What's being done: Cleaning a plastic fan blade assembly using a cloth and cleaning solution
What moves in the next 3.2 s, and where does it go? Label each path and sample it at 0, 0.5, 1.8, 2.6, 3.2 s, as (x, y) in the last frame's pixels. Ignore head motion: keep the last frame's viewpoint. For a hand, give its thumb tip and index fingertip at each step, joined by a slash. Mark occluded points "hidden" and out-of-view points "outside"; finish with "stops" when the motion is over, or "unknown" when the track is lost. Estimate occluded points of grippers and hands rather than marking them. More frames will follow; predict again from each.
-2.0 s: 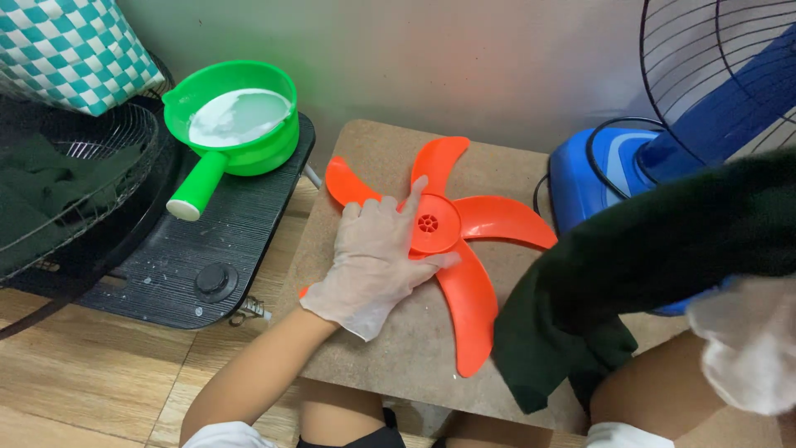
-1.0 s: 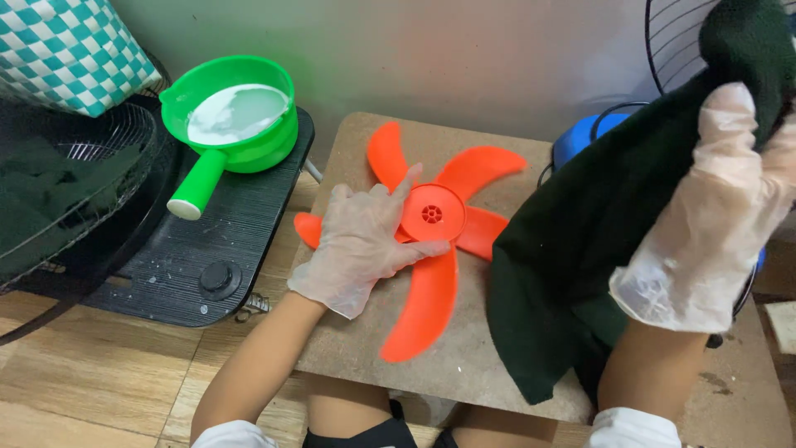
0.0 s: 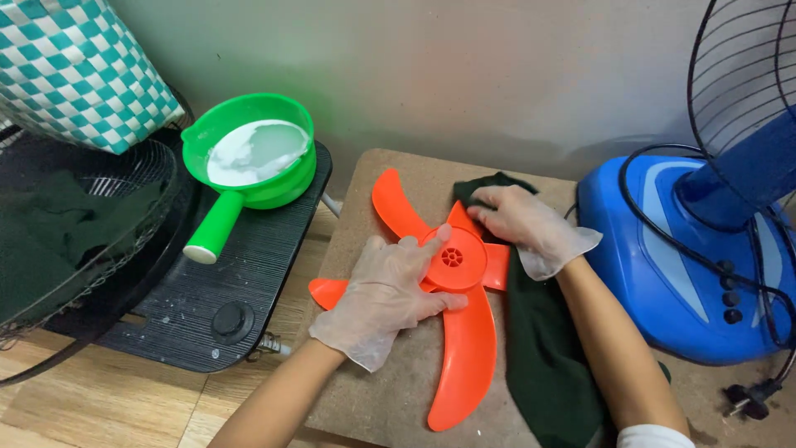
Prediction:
left hand: (467, 311)/(445, 226) (458, 303)/(447, 228) (447, 310)/(449, 240) (450, 308)/(451, 237) (454, 305)/(452, 244)
right hand: (472, 213)/(470, 205) (505, 182)/(519, 183) (471, 203)/(458, 199) (507, 192)/(516, 189) (492, 208)/(499, 203)

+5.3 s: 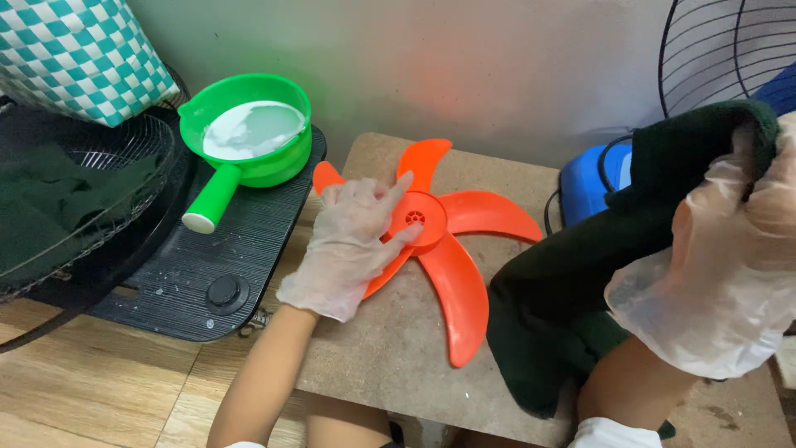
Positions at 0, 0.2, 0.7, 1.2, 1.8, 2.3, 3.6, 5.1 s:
orange plastic fan blade assembly: (415, 220) (418, 226) (416, 215) (412, 221) (410, 217) (411, 217) (409, 221) (405, 239)
long dark green cloth: (585, 268) (588, 277) (597, 259) (518, 318) (515, 322) (513, 321) (514, 323) (543, 305)
left hand: (414, 225)/(404, 175) (413, 240)/(399, 176) (424, 238)/(398, 184) (438, 247)/(396, 177) (443, 238)/(403, 180) (440, 239)/(403, 181) (436, 245)/(400, 183) (428, 263)/(396, 196)
right hand: (744, 145)/(761, 125) (742, 154)/(767, 142) (752, 130)/(753, 124) (507, 141)/(518, 143) (423, 184)/(425, 176) (426, 197)/(423, 176) (467, 197)/(462, 182) (517, 427)/(539, 403)

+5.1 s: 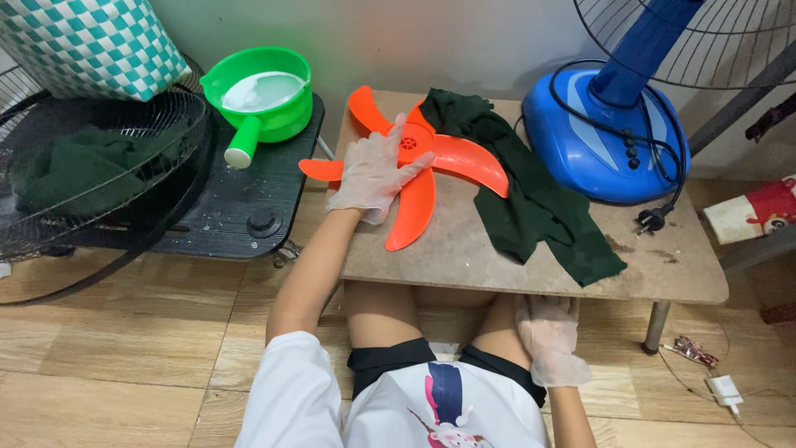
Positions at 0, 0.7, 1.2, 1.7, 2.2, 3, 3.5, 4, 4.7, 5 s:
orange plastic fan blade assembly: (409, 146) (407, 141) (405, 137) (411, 132) (412, 136) (416, 139) (417, 136) (428, 127) (425, 154) (424, 151)
long dark green cloth: (525, 187) (525, 187) (499, 212) (500, 221) (501, 221) (538, 185) (548, 174) (558, 163) (518, 196) (516, 196)
left hand: (430, 157)/(398, 115) (432, 152)/(396, 116) (432, 148)/(393, 118) (437, 144)/(401, 110) (438, 146)/(401, 113) (423, 148)/(388, 121) (434, 157)/(391, 114) (420, 119)/(410, 101) (416, 192)/(415, 122) (419, 189)/(414, 120)
right hand: (517, 298)/(532, 281) (486, 326)/(477, 322) (430, 130)/(433, 89) (432, 136)/(420, 125) (441, 139)/(427, 133) (590, 101)/(582, 86) unknown

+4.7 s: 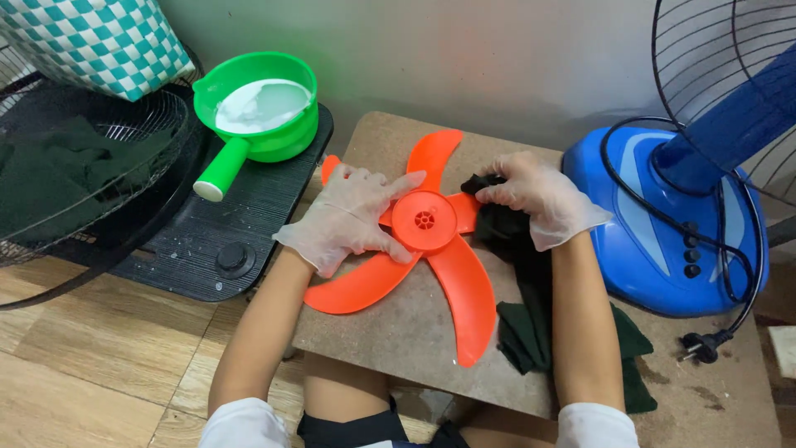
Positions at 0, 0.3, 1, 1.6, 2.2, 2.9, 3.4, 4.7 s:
orange plastic fan blade assembly: (424, 221) (425, 216) (429, 201) (433, 200) (432, 201) (432, 195) (430, 194) (432, 187)
long dark green cloth: (532, 280) (529, 283) (531, 311) (594, 314) (531, 310) (534, 324) (528, 323) (634, 284)
left hand: (405, 269)/(420, 179) (411, 264)/(419, 176) (432, 244)/(406, 161) (434, 241)/(408, 162) (435, 241)/(408, 163) (441, 231)/(403, 159) (442, 230)/(403, 157) (445, 224)/(400, 153)
right hand: (479, 200)/(480, 185) (467, 216)/(465, 198) (480, 197)/(471, 180) (483, 188)/(475, 174) (495, 187)/(487, 166) (492, 194)/(485, 174) (471, 187)/(465, 167) (667, 210)/(669, 151)

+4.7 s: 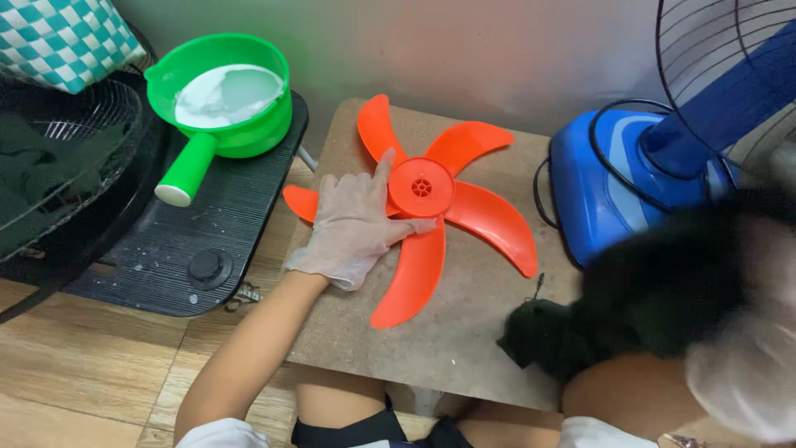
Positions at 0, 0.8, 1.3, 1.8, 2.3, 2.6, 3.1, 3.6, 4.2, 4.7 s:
orange plastic fan blade assembly: (422, 188) (413, 177) stops
long dark green cloth: (641, 292) (592, 311) (593, 311) (592, 311) (588, 309) (584, 306) (537, 290) (546, 298) (579, 304) (592, 313)
left hand: (438, 229)/(385, 151) (435, 212)/(372, 146) stops
right hand: (681, 218)/(687, 156) (454, 213)/(443, 199) (453, 192)/(450, 178) (453, 195)/(445, 178) (466, 179)/(473, 167) (466, 181)/(472, 168) (504, 198)/(491, 186) (549, 245)/(531, 219) (451, 186)/(452, 179) (453, 183)/(459, 171)

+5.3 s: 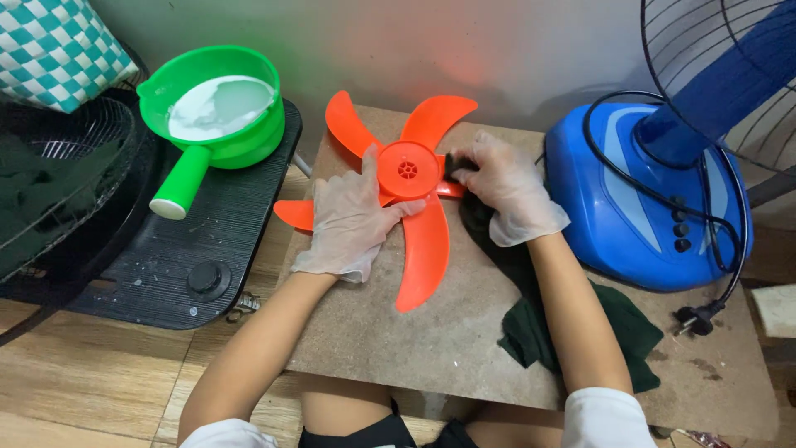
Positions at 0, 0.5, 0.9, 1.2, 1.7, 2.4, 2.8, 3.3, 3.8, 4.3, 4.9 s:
long dark green cloth: (537, 292) (543, 284) (551, 306) (550, 323) (548, 301) (535, 311) (541, 309) (536, 306) (566, 299) (554, 290) (566, 299)
left hand: (428, 208)/(369, 148) (427, 210)/(369, 149) (428, 211)/(370, 149) (429, 213)/(370, 149) (424, 211)/(366, 150) (427, 212)/(369, 150) (424, 213)/(369, 152) (418, 204)/(368, 148) (391, 174)/(375, 155) (392, 179)/(373, 160) (395, 182)/(373, 163)
right hand: (458, 183)/(455, 172) (506, 198)/(498, 191) (504, 219)/(506, 191) (523, 253)/(532, 242) (518, 218)/(535, 171) (518, 275)/(520, 243) (531, 240)/(524, 194) (500, 254)/(489, 228) (432, 247)/(408, 217) (403, 222)/(416, 217) (439, 236)/(436, 213)

